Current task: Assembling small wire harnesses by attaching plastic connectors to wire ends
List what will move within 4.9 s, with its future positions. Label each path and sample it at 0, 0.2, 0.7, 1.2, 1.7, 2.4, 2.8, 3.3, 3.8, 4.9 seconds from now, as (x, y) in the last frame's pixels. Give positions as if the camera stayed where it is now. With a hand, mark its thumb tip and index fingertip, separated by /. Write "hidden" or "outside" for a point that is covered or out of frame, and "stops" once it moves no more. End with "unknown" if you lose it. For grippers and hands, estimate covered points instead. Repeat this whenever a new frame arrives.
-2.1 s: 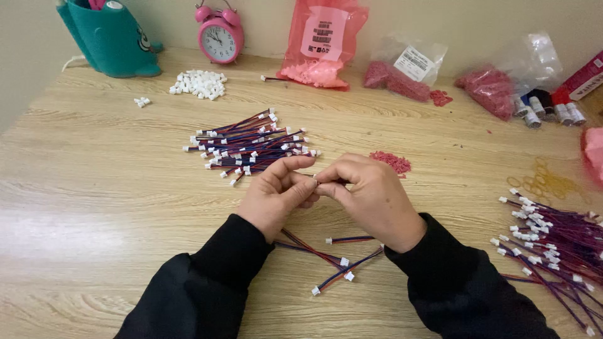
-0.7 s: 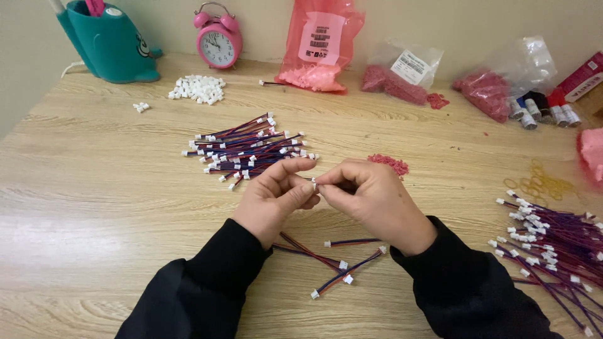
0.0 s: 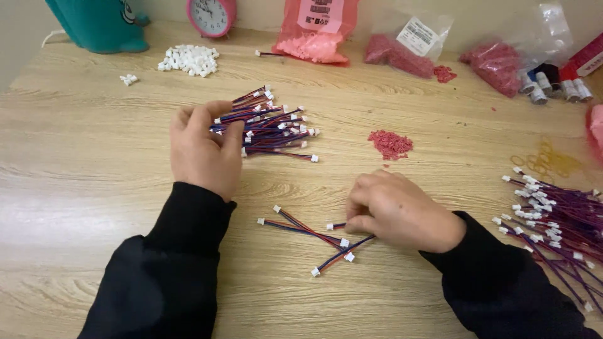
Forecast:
red-blue wire with white connectors: (356, 224) (358, 216) (349, 193) (349, 184) (347, 183) (333, 172) (339, 162) (343, 163) (341, 164) (280, 154)
left hand: (236, 127)/(228, 107) (315, 174)/(320, 161) (329, 182)/(335, 182) (316, 176)/(321, 168) (315, 170)/(320, 166) (308, 162)/(311, 155) (307, 161)/(305, 150) (310, 161)/(306, 147) (308, 159)/(303, 143) (257, 134)/(254, 116)
right hand: (346, 229)/(356, 221) (347, 204)/(358, 202) (352, 195)/(361, 195) (397, 163)/(386, 167) (387, 171)/(388, 169) (326, 170)/(317, 156) (318, 162)/(312, 157) (311, 164)/(312, 156) (308, 165)/(307, 158) (326, 252)/(334, 231)

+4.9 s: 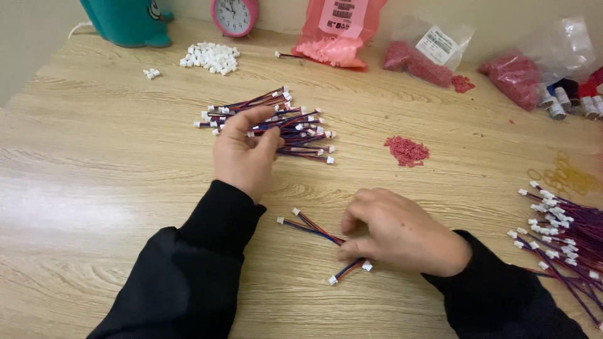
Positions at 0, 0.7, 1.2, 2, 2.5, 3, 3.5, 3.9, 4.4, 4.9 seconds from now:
red-blue wire with white connectors: (360, 260) (382, 186) (372, 189) (364, 193) (364, 192) (364, 191) (363, 188) (366, 190) (363, 188) (354, 170)
left hand: (276, 133)/(274, 115) (338, 189)/(352, 186) (332, 178)/(338, 173) (330, 180)/(335, 174) (328, 180)/(334, 172) (325, 178)/(333, 172) (322, 177)/(329, 170) (325, 177)/(332, 171) (327, 174)/(332, 167) (323, 165)/(321, 151)
right hand: (340, 254)/(349, 233) (397, 197)/(405, 196) (412, 170)/(406, 174) (434, 173)/(427, 171) (425, 177)/(416, 174) (430, 175)/(422, 164) (435, 178)/(425, 171) (415, 185)/(420, 185) (386, 169)/(385, 159) (337, 173)/(335, 159)

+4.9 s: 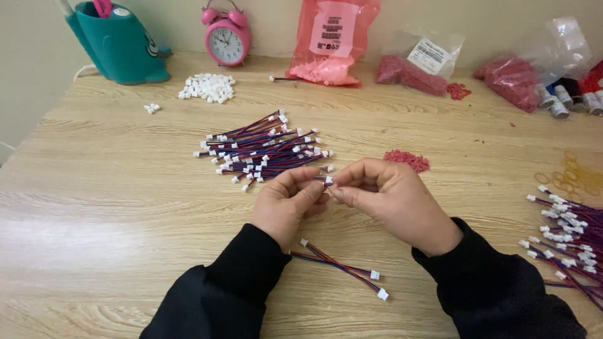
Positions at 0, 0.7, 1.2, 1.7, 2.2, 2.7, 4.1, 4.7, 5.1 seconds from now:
red-blue wire with white connectors: (352, 189) (354, 194) (355, 189) (359, 191) (361, 189) (360, 192) (300, 184) stops
red-blue wire with white connectors: (334, 264) (334, 264) (334, 264) (334, 264) (334, 264) (334, 264) (345, 228) (357, 216) (363, 218)
left hand: (322, 186)/(319, 172) (320, 185)/(317, 171) (323, 185)/(319, 171) (328, 192)/(325, 174) (328, 190)/(325, 173) (327, 191)/(324, 172) (323, 193)/(327, 186) (328, 202)/(330, 206) (331, 207)/(338, 201)
right hand: (334, 195)/(331, 181) (332, 198)/(326, 187) (334, 191)/(333, 181) (330, 198)/(328, 186) (330, 195)/(329, 180) (327, 195)/(327, 195) (348, 230)/(353, 229) (413, 193)/(411, 187) (410, 191)/(410, 189)

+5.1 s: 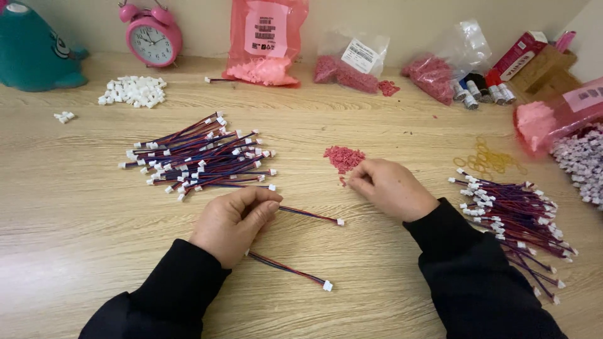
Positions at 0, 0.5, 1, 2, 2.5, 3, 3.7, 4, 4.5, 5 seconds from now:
red-blue wire with white connectors: (306, 214) (309, 215) (305, 210) (293, 174) (289, 187) (293, 190) stops
left hand: (275, 206)/(282, 200) (276, 208)/(280, 198) (268, 191)/(274, 195) (259, 187)/(255, 168) (265, 192)/(261, 171) (266, 191)/(261, 171) (266, 193)/(263, 176) (263, 191)/(257, 173) stops
right hand: (350, 183)/(350, 181) (344, 187)/(350, 185) (342, 181)/(332, 176) (274, 188)/(268, 177) (262, 194)/(257, 189) (266, 193)/(263, 190) (267, 195)/(263, 191) (265, 195)/(263, 187) (266, 195)/(263, 181) (266, 192)/(261, 188)

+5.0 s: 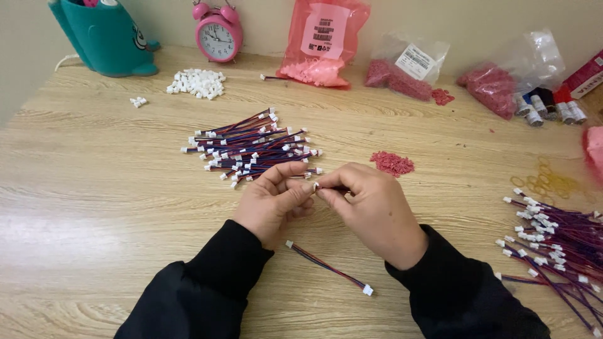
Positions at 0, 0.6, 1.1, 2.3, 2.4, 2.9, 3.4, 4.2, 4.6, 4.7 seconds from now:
red-blue wire with white connectors: (345, 191) (349, 193) (344, 191) (287, 182) (287, 182) (287, 182) (287, 182) hidden hidden hidden
red-blue wire with white connectors: (328, 266) (328, 266) (328, 266) (329, 251) (328, 251) (352, 228) (355, 225) (349, 209) (342, 196) (343, 193)
left hand: (311, 187)/(305, 170) (314, 188)/(308, 170) (311, 183)/(306, 165) (292, 179)/(293, 165) (315, 199)/(317, 188) (325, 219)/(330, 212) (321, 214)/(325, 208) (317, 199)/(321, 190) (311, 189)/(312, 181) (309, 188)/(309, 179)
right hand: (318, 191)/(314, 187) (315, 192)/(315, 178) (315, 187)/(311, 183) (324, 229)/(333, 229) (327, 236)/(336, 232) (356, 229)/(357, 233) (385, 188)/(382, 182) (343, 193)/(338, 188) (328, 188)/(324, 183) (326, 193)/(323, 183)

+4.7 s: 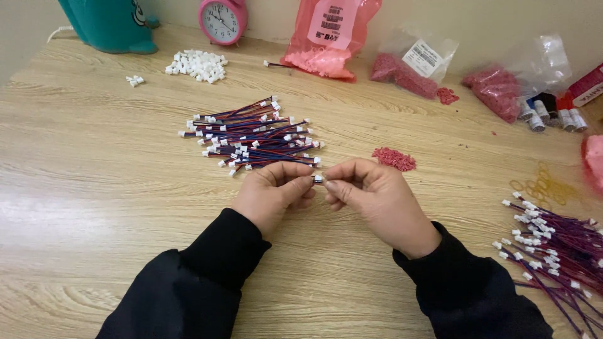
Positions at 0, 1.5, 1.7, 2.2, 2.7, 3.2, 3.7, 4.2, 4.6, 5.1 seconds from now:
red-blue wire with white connectors: (343, 186) (346, 188) (347, 189) (349, 187) (281, 171) stops
bunch of red-blue wires: (553, 282) (553, 282) (553, 282) (553, 282) (553, 282) (540, 292) (425, 276) (376, 283) stops
red-blue wire with white connectors: hidden hidden hidden hidden hidden hidden (491, 239) (491, 239) (484, 229) (386, 223)
left hand: (310, 180)/(310, 170) (316, 181)/(313, 164) (313, 179)/(311, 160) (321, 181)/(320, 167) (196, 145)/(203, 138) (333, 228)/(346, 218) (368, 301)/(378, 258) (328, 287)/(336, 259) (318, 272)/(323, 248) (357, 207)/(357, 200)
right hand: (328, 185)/(325, 175) (319, 183)/(318, 179) (326, 183)/(321, 177) (327, 188)/(323, 178) (418, 231)/(411, 224) (539, 306)/(557, 281) (442, 298)/(443, 281) (478, 280)/(476, 264) (463, 230)/(470, 219) (374, 218)/(378, 217)

